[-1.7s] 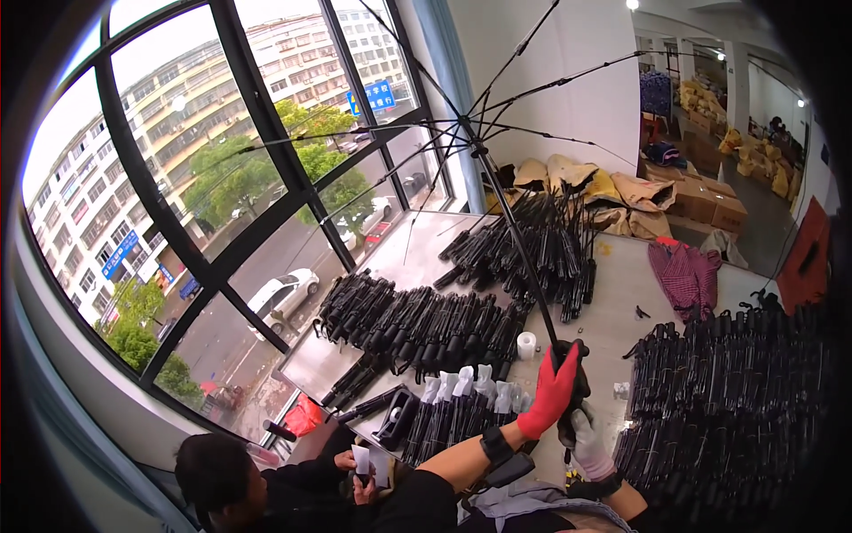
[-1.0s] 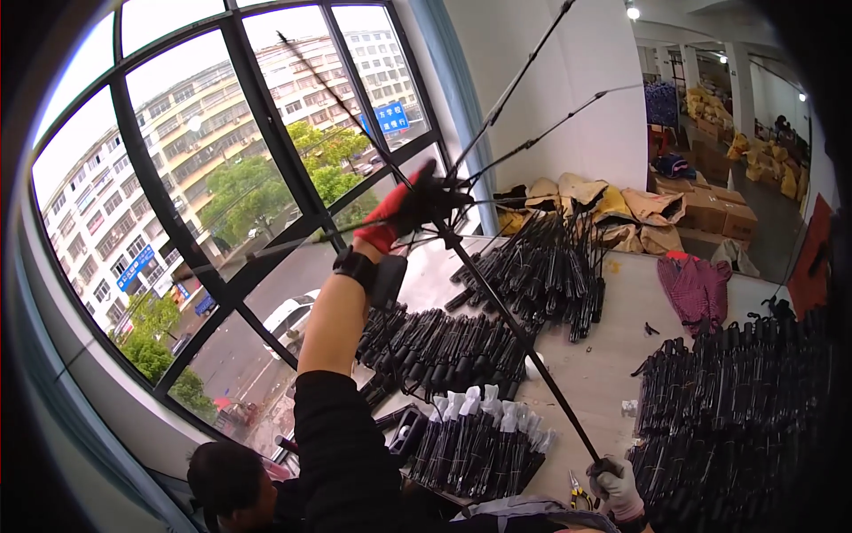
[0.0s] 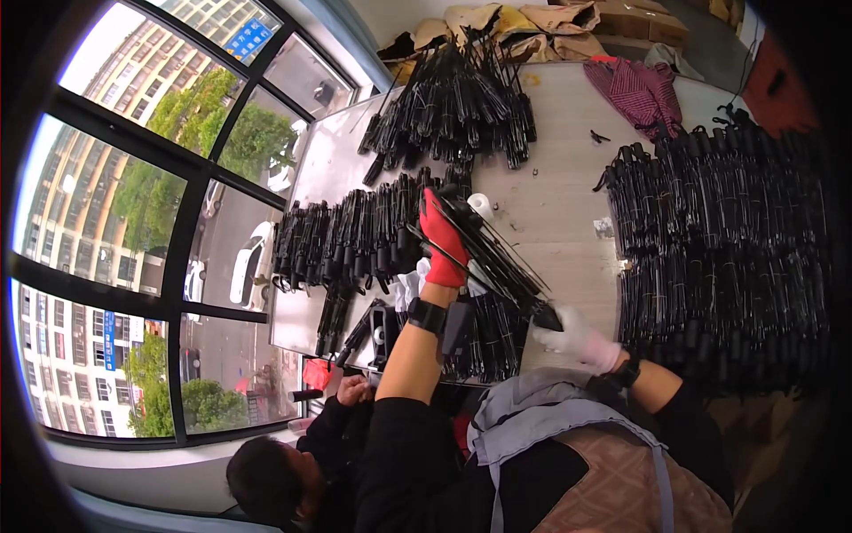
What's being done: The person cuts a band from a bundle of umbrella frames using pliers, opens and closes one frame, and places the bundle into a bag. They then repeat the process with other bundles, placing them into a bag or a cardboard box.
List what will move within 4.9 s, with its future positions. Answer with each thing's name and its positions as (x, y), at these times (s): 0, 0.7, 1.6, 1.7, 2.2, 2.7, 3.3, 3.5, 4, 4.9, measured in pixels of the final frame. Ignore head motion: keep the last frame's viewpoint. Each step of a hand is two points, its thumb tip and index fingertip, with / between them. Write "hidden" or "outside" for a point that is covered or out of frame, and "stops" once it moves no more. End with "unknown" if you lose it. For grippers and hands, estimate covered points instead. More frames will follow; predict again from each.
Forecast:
black folding umbrella frame: (490, 260) (585, 302) (665, 315) (681, 352) (683, 422) outside hidden hidden hidden hidden
left hand: (424, 189)/(451, 187) (484, 207)/(497, 190) (664, 348)/(658, 332) (660, 366)/(665, 346) (702, 393)/(705, 398) (658, 513)/(657, 508) (642, 516)/(641, 508) outside/(639, 527) outside unknown
right hand: (536, 336)/(541, 332) (585, 340)/(569, 337) (718, 362)/(733, 319) (704, 379)/(721, 339) (710, 460)/(712, 440) outside outside outside outside outside

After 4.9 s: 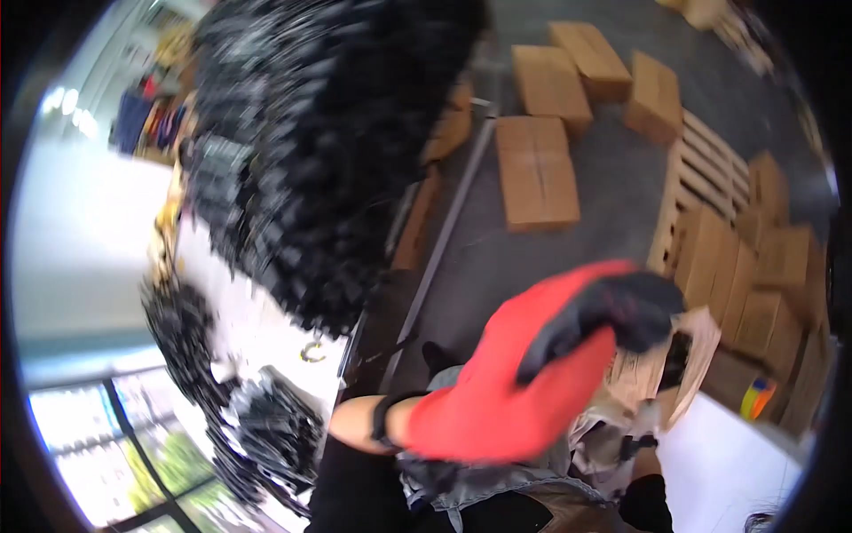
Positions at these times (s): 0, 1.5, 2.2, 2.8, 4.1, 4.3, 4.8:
black folding umbrella frame: hidden (185, 247) (241, 437) (227, 439) (254, 453) (223, 458) (197, 466)
left hand: (602, 348)/(631, 289) (224, 362)/(205, 354) (231, 434)/(229, 420) (211, 437)/(214, 429) (247, 447)/(240, 446) (216, 458)/(215, 448) (189, 466)/(185, 451)
right hand: (646, 412)/(641, 410) (202, 227)/(198, 222) (262, 276)/(255, 264) (247, 443)/(253, 437) (197, 430)/(202, 429) (185, 402)/(196, 406) (205, 455)/(204, 444)

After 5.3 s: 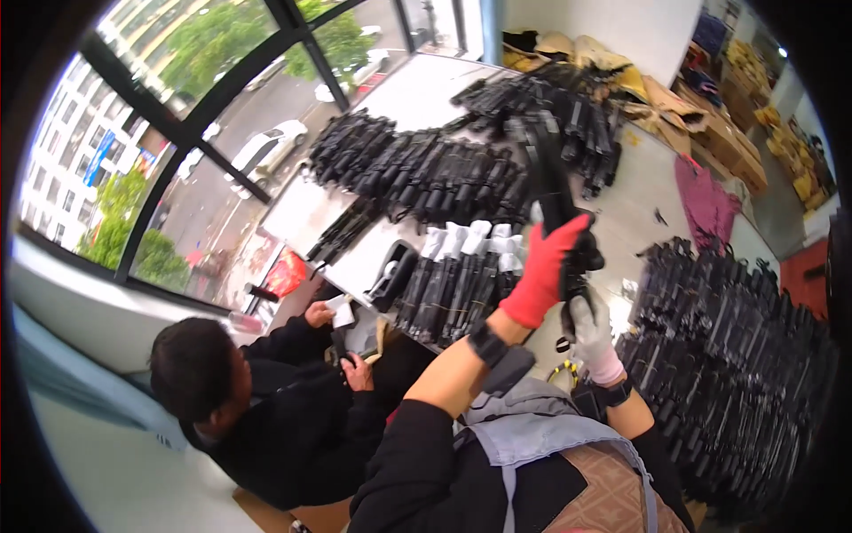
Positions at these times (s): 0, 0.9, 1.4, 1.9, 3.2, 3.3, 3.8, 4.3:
black folding umbrella frame: (556, 213) (613, 32) (602, 122) (624, 208) (536, 160) (511, 178) (553, 211) (526, 251)
left hand: (581, 214)/(587, 218) (672, 226)/(658, 224) (508, 120)/(521, 109) (632, 178)/(637, 190) (500, 220)/(490, 192) (391, 152)/(433, 143) (533, 169)/(551, 171) (548, 247)/(554, 231)
right hand: (576, 293)/(566, 294) (626, 262)/(636, 242) (652, 330)/(631, 320) (646, 283)/(627, 281) (620, 313)/(602, 316) (627, 367)/(607, 366) (595, 323)/(596, 304) (606, 272)/(594, 257)

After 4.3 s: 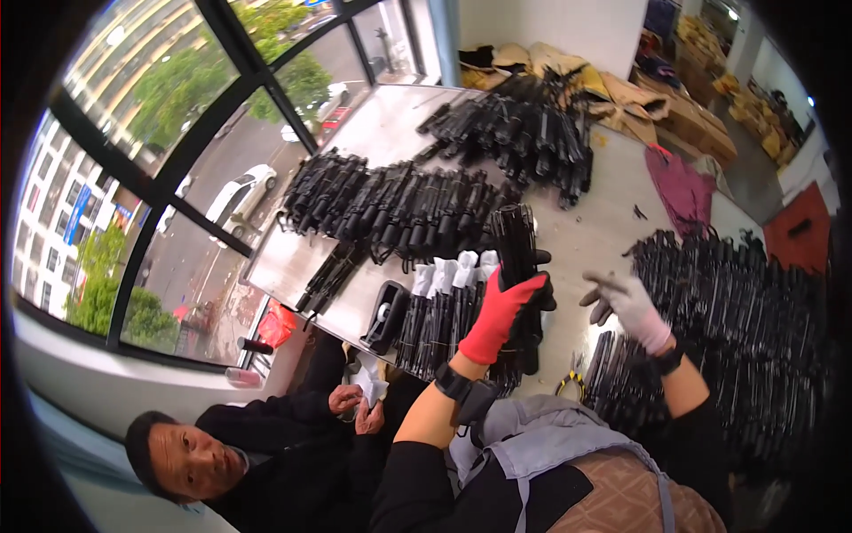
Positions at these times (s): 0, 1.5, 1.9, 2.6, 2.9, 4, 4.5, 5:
black folding umbrella frame: (519, 282) (487, 397) (510, 405) (515, 402) (496, 368) (475, 341) (325, 303) (362, 296)
yellow-handled pliers: (572, 377) (571, 389) (582, 342) (576, 337) (562, 295) (548, 379) stops
left hand: (541, 275)/(544, 257) (505, 394)/(507, 385) (532, 414)/(526, 400) (533, 412)/(527, 400) (517, 364)/(512, 353) (481, 326)/(471, 319) (342, 302)/(321, 291) (544, 354)/(545, 345)
right hand: (600, 287)/(585, 273) (564, 400)/(562, 399) (609, 340)/(595, 327) (599, 332)/(592, 321) (585, 304)/(578, 294) (552, 388)/(553, 379) (559, 385)/(568, 380) (567, 404)/(571, 405)

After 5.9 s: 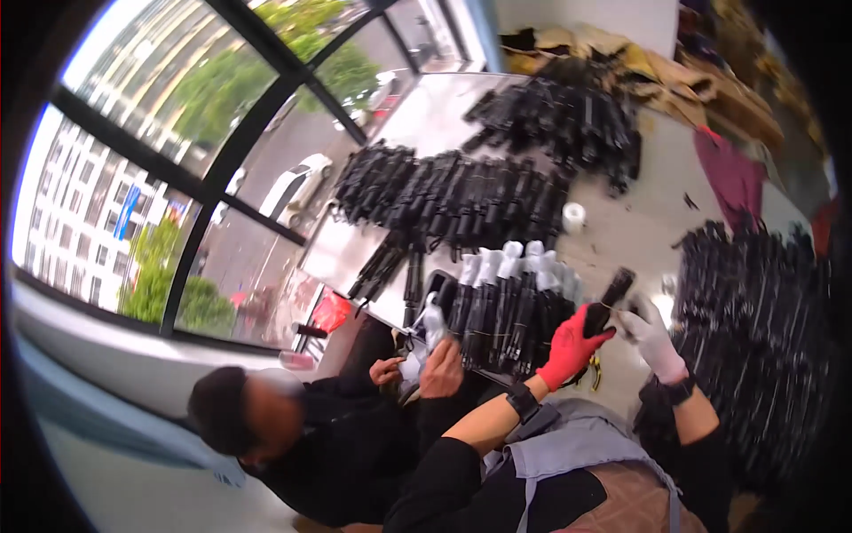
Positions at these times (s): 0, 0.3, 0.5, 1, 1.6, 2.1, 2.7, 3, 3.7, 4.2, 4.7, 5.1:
black folding umbrella frame: (602, 309) (582, 337) (634, 351) (656, 261) (608, 234) (662, 163) (548, 39) (583, 88) (638, 213) (660, 176) (554, 80) (594, 167)
left hand: (604, 334)/(593, 309) (596, 345)/(589, 324) (636, 369)/(631, 347) (647, 262)/(663, 253) (616, 228)/(638, 223) (679, 196)/(665, 180) (674, 242)/(664, 243) (608, 237)/(595, 205) (642, 172)/(651, 185) (662, 198)/(671, 206) (651, 234)/(640, 236) (441, 163)/(462, 147)
right hand: (623, 315)/(623, 315) (640, 336)/(634, 341) (732, 329)/(722, 337) (683, 354)/(648, 362) (642, 322)/(625, 315) (669, 254)/(653, 242) (654, 277)/(647, 260) (656, 300)/(645, 294) (683, 300)/(668, 299) (673, 256)/(663, 246) (624, 282)/(627, 260) (688, 366)/(662, 368)

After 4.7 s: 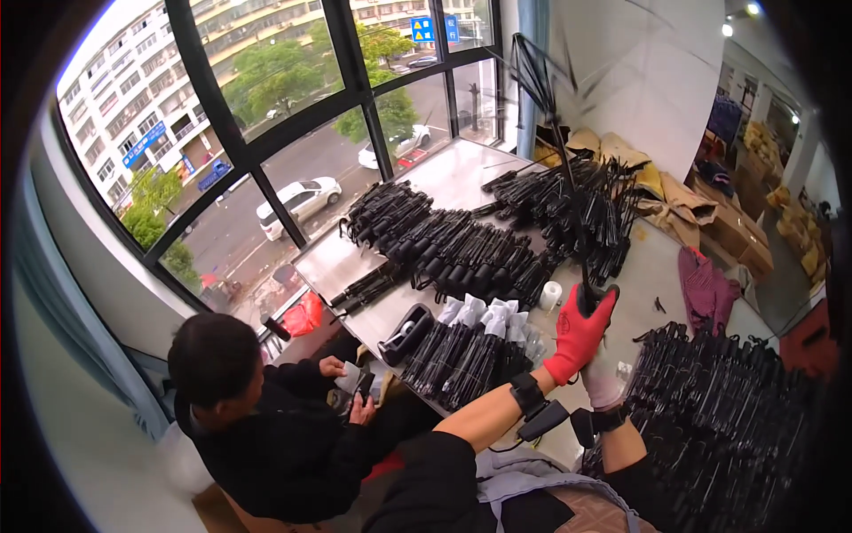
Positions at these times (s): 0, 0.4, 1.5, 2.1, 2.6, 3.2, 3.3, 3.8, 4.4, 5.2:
black folding umbrella frame: (566, 173) (575, 239) (542, 325) (519, 370) (458, 392) (452, 412) (465, 424) (488, 434) stops
yellow-handled pliers: (534, 425) (534, 425) (534, 425) (534, 425) (534, 425) (546, 442) (554, 442) (558, 431) (556, 389) (541, 390)
left hand: (608, 296)/(600, 300) (467, 207)/(483, 204) (541, 302)/(554, 299) (522, 385)/(520, 367) (464, 372)/(472, 370) (465, 410)/(471, 403) (476, 429)/(481, 421) (501, 448)/(504, 434) (502, 452)/(504, 438) (499, 445)/(498, 434)
right hand: (581, 346)/(587, 328) (625, 410)/(602, 415) (605, 366)/(601, 346) (546, 359)/(547, 336) (538, 421)/(554, 417) (542, 442)/(539, 444) (545, 451)/(545, 451) (561, 441)/(557, 435) (582, 387)/(568, 374) (562, 383)/(559, 373)

